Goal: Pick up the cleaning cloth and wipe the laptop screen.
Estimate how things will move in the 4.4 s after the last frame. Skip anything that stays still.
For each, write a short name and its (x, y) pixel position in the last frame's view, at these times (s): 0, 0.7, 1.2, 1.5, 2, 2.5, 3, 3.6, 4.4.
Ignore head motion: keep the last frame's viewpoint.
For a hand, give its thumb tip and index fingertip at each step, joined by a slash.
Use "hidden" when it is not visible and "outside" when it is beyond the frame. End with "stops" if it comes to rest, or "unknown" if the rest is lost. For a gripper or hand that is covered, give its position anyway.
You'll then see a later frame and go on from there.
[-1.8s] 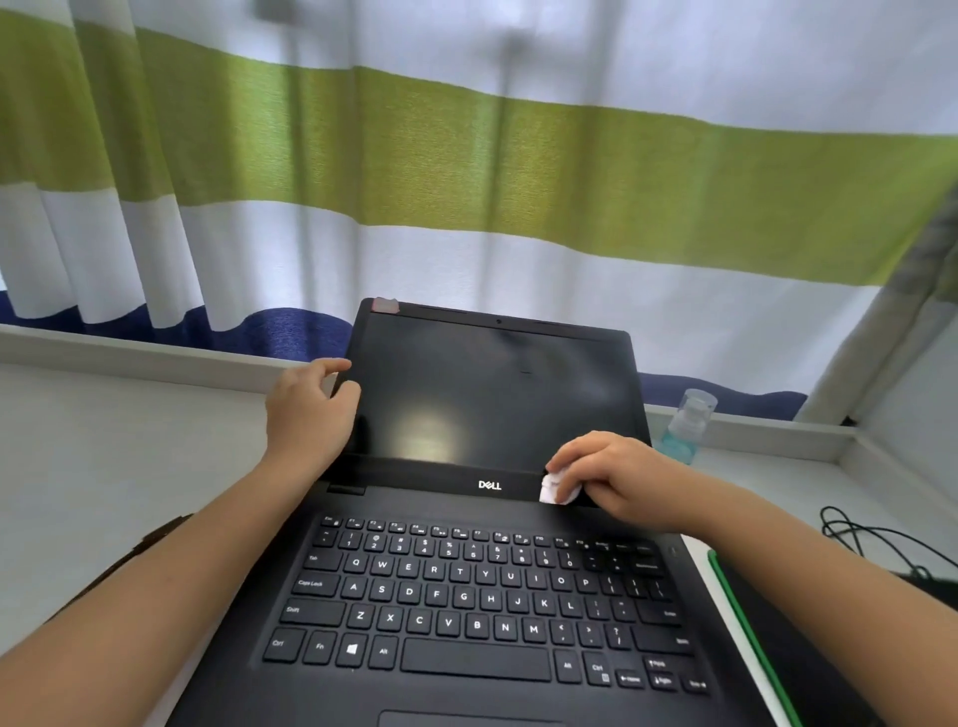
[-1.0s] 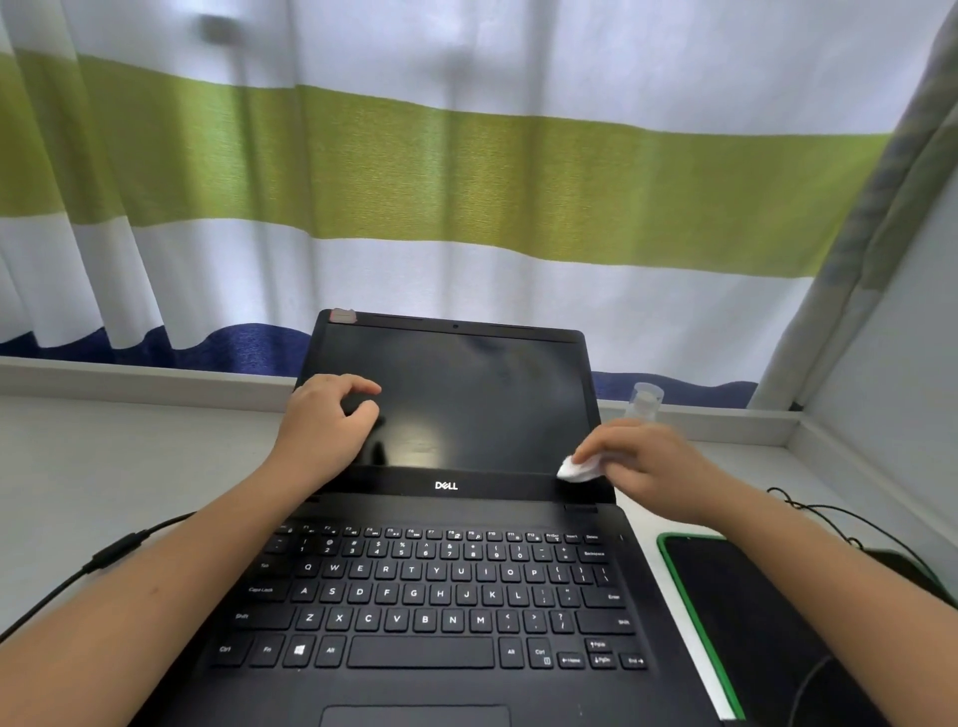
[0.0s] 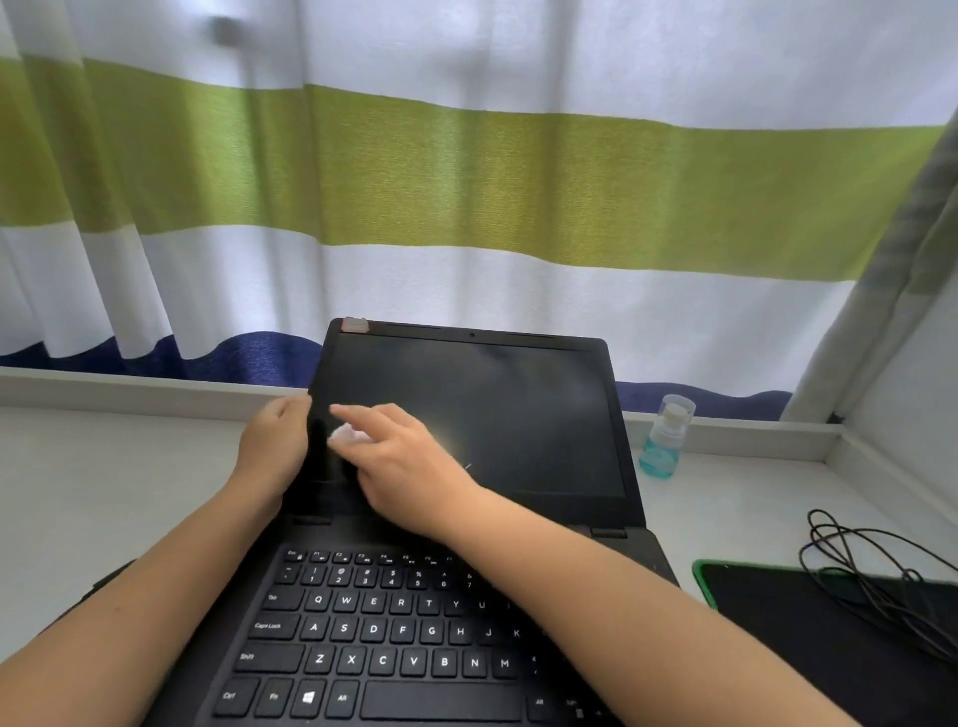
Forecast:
white cleaning cloth: (349, 438) (436, 416) (498, 401) (535, 392) (553, 411) (569, 426) (604, 460) (628, 483) (669, 522)
left hand: (308, 397)/(329, 399) (285, 386)/(331, 400) (291, 386)/(334, 401) (308, 394)/(327, 409) (306, 397)/(324, 396) (304, 393)/(321, 389) (301, 384)/(308, 372) (297, 380)/(305, 371) (303, 390)/(300, 379)
right hand: (375, 459)/(350, 458) (476, 430)/(469, 383) (633, 467)/(612, 407) (566, 435)/(541, 385) (420, 386)/(389, 346) (574, 359)/(561, 316) (617, 387)/(606, 342) (672, 482)/(649, 476) (628, 435)/(612, 441)

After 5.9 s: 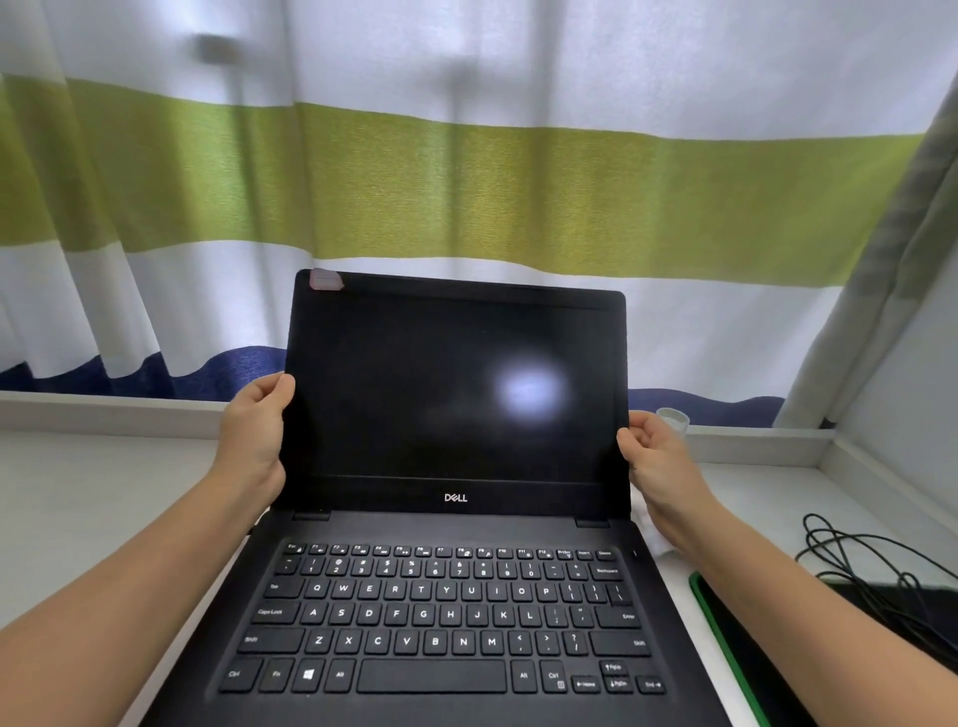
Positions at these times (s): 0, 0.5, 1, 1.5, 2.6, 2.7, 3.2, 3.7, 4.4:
white cleaning cloth: (653, 532) (653, 532) (653, 532) (653, 532) (653, 532) (653, 532) (652, 520) (590, 424) (451, 309)
black Dell laptop: (455, 513) (456, 512) (455, 511) (455, 510) (457, 489) stops
left hand: (292, 375)/(305, 375) (280, 360)/(291, 370) (273, 368)/(286, 372) (284, 432)/(284, 377) (300, 419)/(303, 381) (300, 418)/(303, 381) (299, 408)/(300, 380) (309, 395)/(298, 364) (303, 391)/(297, 363)
right hand: (615, 434)/(603, 423) (626, 430)/(609, 415) (630, 434)/(612, 418) (618, 451)/(617, 419) (613, 440)/(610, 438) (611, 440)/(607, 438) (635, 505)/(628, 497) (630, 452)/(599, 420) (491, 336)/(467, 313)

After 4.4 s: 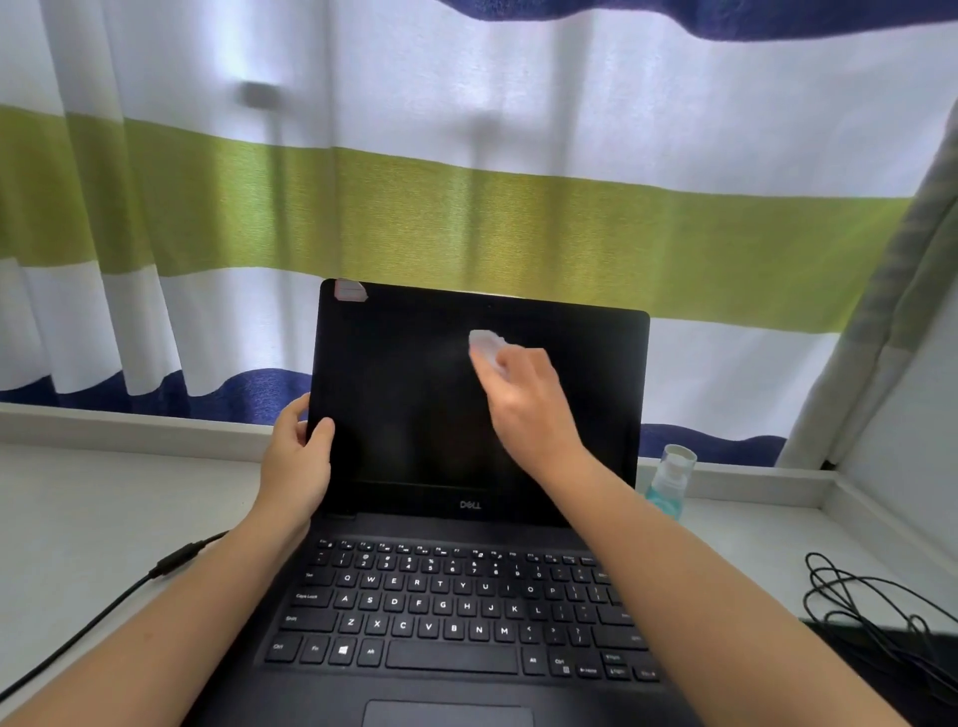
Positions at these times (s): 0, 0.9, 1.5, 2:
white cleaning cloth: (488, 349) (703, 479) (719, 558) (773, 556)
left hand: (327, 416)/(320, 388) (507, 444)/(527, 420) (679, 492)/(674, 499) (724, 543)/(696, 530)
right hand: (509, 370)/(487, 347) (695, 436)/(680, 391) (690, 483)/(666, 500) (759, 488)/(743, 490)

